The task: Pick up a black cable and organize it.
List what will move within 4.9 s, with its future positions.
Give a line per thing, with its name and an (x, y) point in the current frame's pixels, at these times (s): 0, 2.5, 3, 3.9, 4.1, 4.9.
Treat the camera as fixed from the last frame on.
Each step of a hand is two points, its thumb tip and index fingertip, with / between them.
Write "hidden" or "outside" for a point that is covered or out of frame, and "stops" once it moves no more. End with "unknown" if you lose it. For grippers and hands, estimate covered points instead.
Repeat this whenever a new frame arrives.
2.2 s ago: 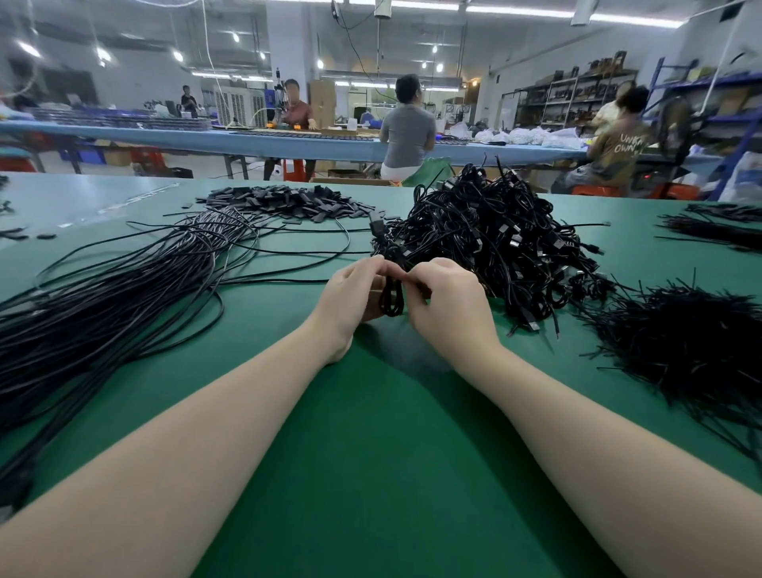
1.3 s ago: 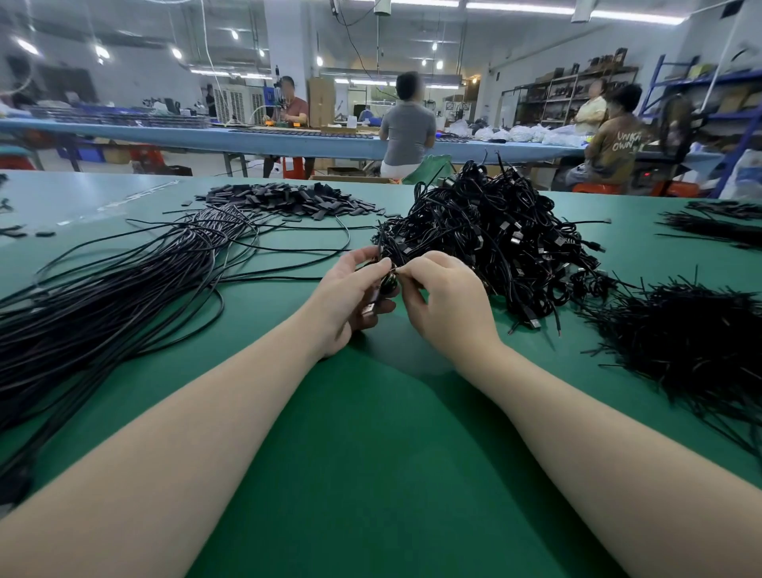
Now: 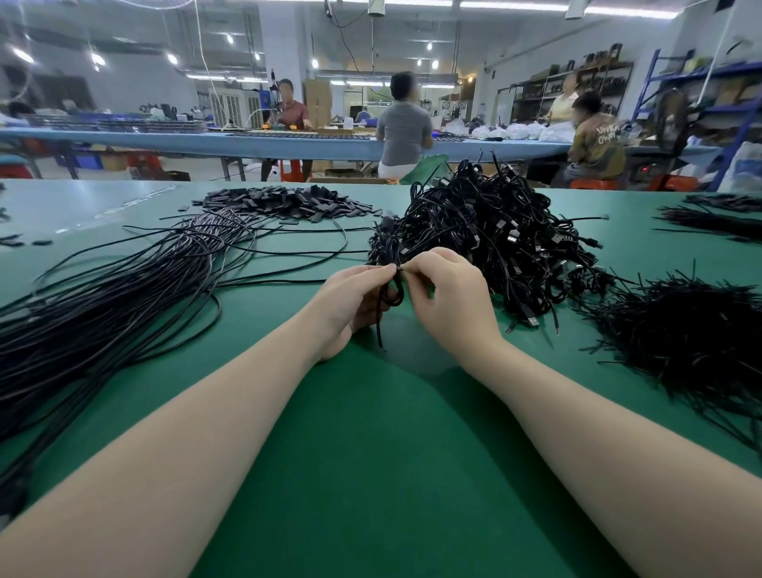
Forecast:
black USB cable: hidden (340, 28) (438, 268) (364, 292) (331, 307) (307, 206)
left hand: (394, 268)/(396, 276) (333, 26)/(344, 44) (408, 287)/(400, 296) (353, 205)/(358, 250) (383, 256)/(386, 312) (290, 116)/(348, 123)
right hand: (413, 269)/(409, 273) (392, 279)/(416, 237) (502, 264)/(487, 250) (397, 285)/(406, 308) (389, 274)/(394, 293) (358, 311)/(349, 323)

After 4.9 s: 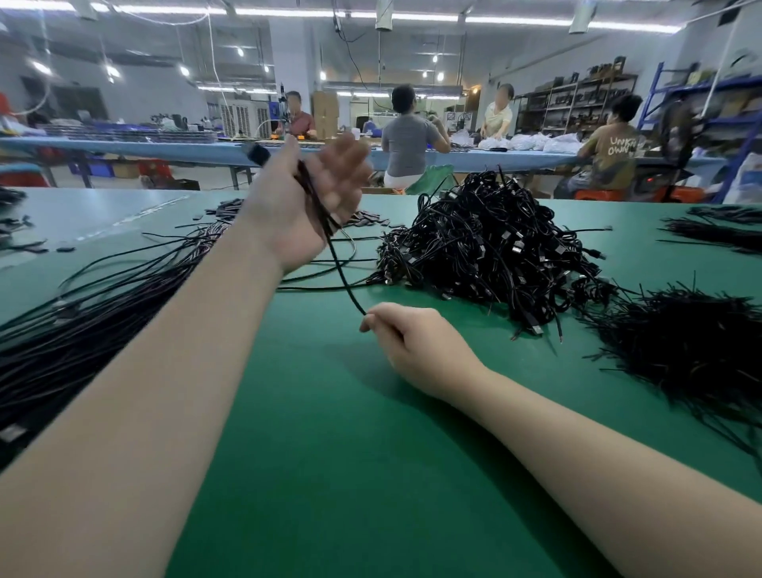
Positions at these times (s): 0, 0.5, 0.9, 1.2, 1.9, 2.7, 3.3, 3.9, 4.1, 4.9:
black USB cable: (324, 217) (371, 252) (378, 275) (379, 283) (393, 295) (425, 276) (411, 301) (387, 275) (386, 275) (395, 287)
black twist tie: hidden hidden hidden hidden hidden hidden hidden hidden (593, 351) (402, 279)
left hand: (310, 134)/(363, 140) (374, 198)/(413, 227) (389, 227)/(402, 242) (396, 243)/(409, 269) (408, 257)/(424, 286) (421, 275)/(435, 283) (398, 304)/(389, 307) (388, 281)/(375, 307) (388, 284)/(375, 311) (401, 292)/(384, 312)
right hand: (370, 316)/(361, 327) (390, 271)/(390, 290) (397, 279)/(379, 291) (400, 292)/(392, 285) (378, 305)/(379, 318) (424, 292)/(429, 308) (427, 294)/(420, 288) (602, 344)/(596, 347) (603, 337)/(602, 343) (408, 278)/(404, 278)

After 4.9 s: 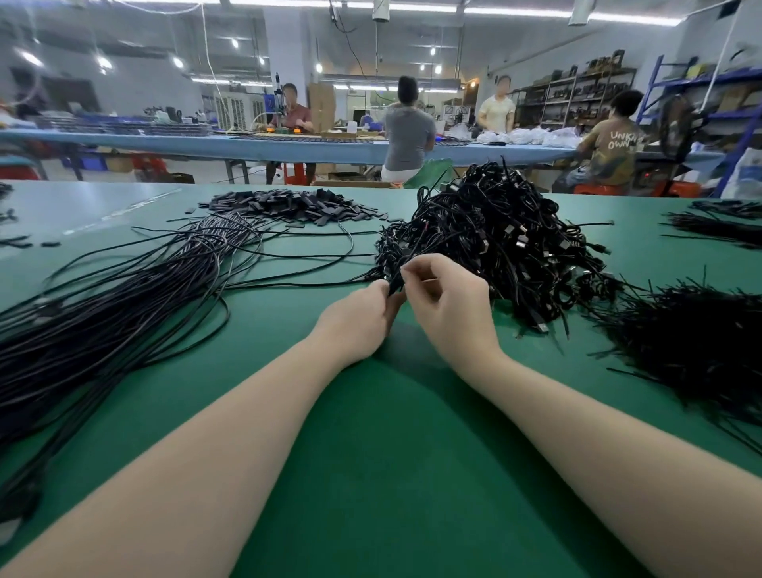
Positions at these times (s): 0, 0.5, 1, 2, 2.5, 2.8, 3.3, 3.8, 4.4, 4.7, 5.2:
black USB cable: (394, 284) (437, 300) (412, 269) (411, 283) (400, 296) (398, 298) (420, 274) (399, 289) (410, 300) (406, 290) (414, 294)
black twist tie: (401, 275) (429, 284) (418, 281) (418, 286) (409, 289) (408, 287) (427, 275) (406, 283) (418, 275) stops
left hand: (401, 289)/(382, 310) (422, 305)/(404, 298) (413, 268)/(408, 294) (413, 274)/(409, 292) (407, 270)/(398, 287) (399, 260)/(380, 300) (419, 286)/(424, 274) (395, 273)/(390, 267) (414, 270)/(407, 278) (398, 280)/(412, 268) (415, 301)/(424, 276)
right hand: (408, 275)/(404, 274) (429, 272)/(426, 281) (419, 276)/(417, 277) (420, 287)/(423, 295) (420, 286)/(429, 292) (420, 289)/(425, 293) (438, 273)/(438, 273) (419, 284)/(422, 287) (430, 272)/(433, 279) (430, 271)/(431, 279) (435, 275)/(427, 272)

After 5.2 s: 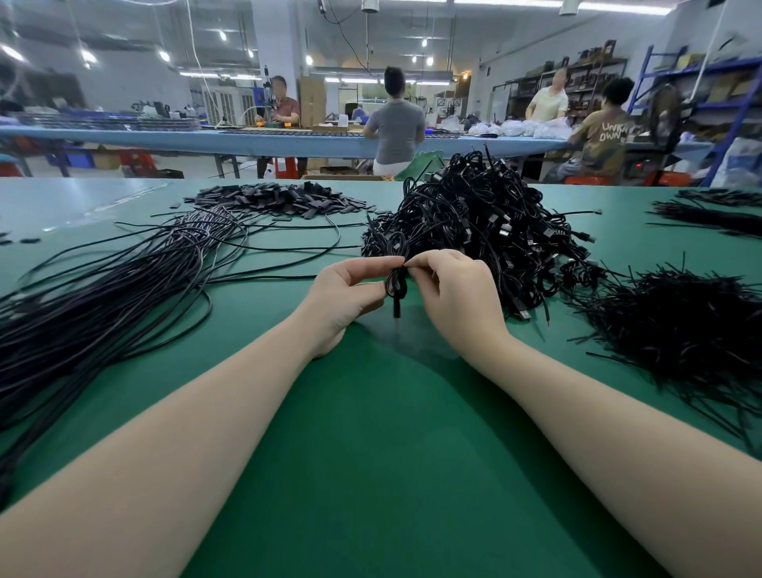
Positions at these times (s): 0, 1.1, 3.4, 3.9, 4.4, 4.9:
black USB cable: hidden hidden hidden hidden (320, 100) (424, 260)
left hand: (397, 291)/(405, 265) (380, 267)/(397, 253) unknown
right hand: (417, 263)/(409, 261) (413, 262)/(411, 264) (386, 310)/(382, 306) (386, 309)/(381, 307) (388, 291)/(404, 245) (458, 267)/(436, 256)

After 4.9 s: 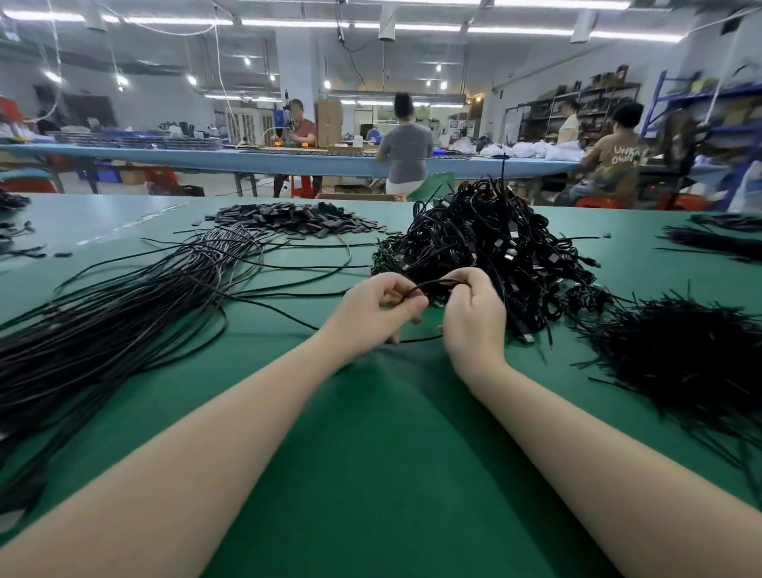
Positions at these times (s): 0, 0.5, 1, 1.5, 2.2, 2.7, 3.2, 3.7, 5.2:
black USB cable: (431, 284) (424, 256) (353, 282) (348, 256) (323, 223) (360, 263) (388, 312) (384, 304) (410, 309)
left hand: (424, 304)/(420, 303) (338, 242)/(334, 237) (301, 200)/(318, 204) (338, 197)/(387, 214) (309, 156)/(367, 158) (350, 208)/(396, 222) (394, 267)/(404, 280) (394, 266)/(401, 287) (390, 306)/(401, 298)
right hand: (464, 290)/(442, 280) (452, 282)/(446, 282) (388, 317)/(383, 328) (374, 301)/(353, 302) (370, 313)/(356, 312) (373, 295)/(362, 307) (397, 298)/(391, 311) (395, 295)/(384, 298) (405, 307)/(416, 319)

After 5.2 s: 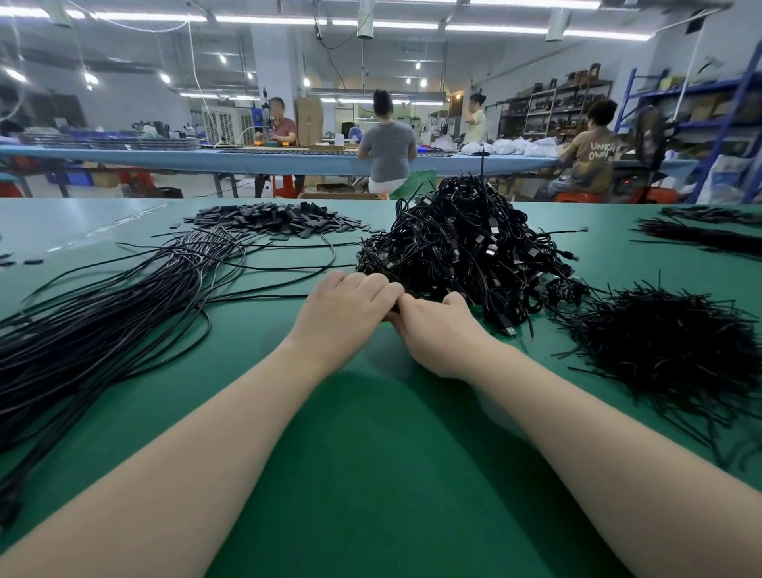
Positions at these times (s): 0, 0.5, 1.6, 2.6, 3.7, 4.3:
black USB cable: (395, 306) (364, 283) (348, 274) (373, 297) (444, 313) (402, 282)
black twist tie: hidden hidden (526, 287) (374, 300) (433, 306) (406, 295)
left hand: (375, 304)/(386, 296) (360, 294)/(346, 313) (351, 287)/(351, 308) (371, 307)/(372, 301) (428, 315)/(426, 317) (396, 282)/(402, 292)
right hand: (390, 305)/(401, 316) (511, 277)/(529, 260) (525, 294)/(532, 297) (381, 302)/(382, 299) (433, 300)/(435, 304) (408, 290)/(410, 298)

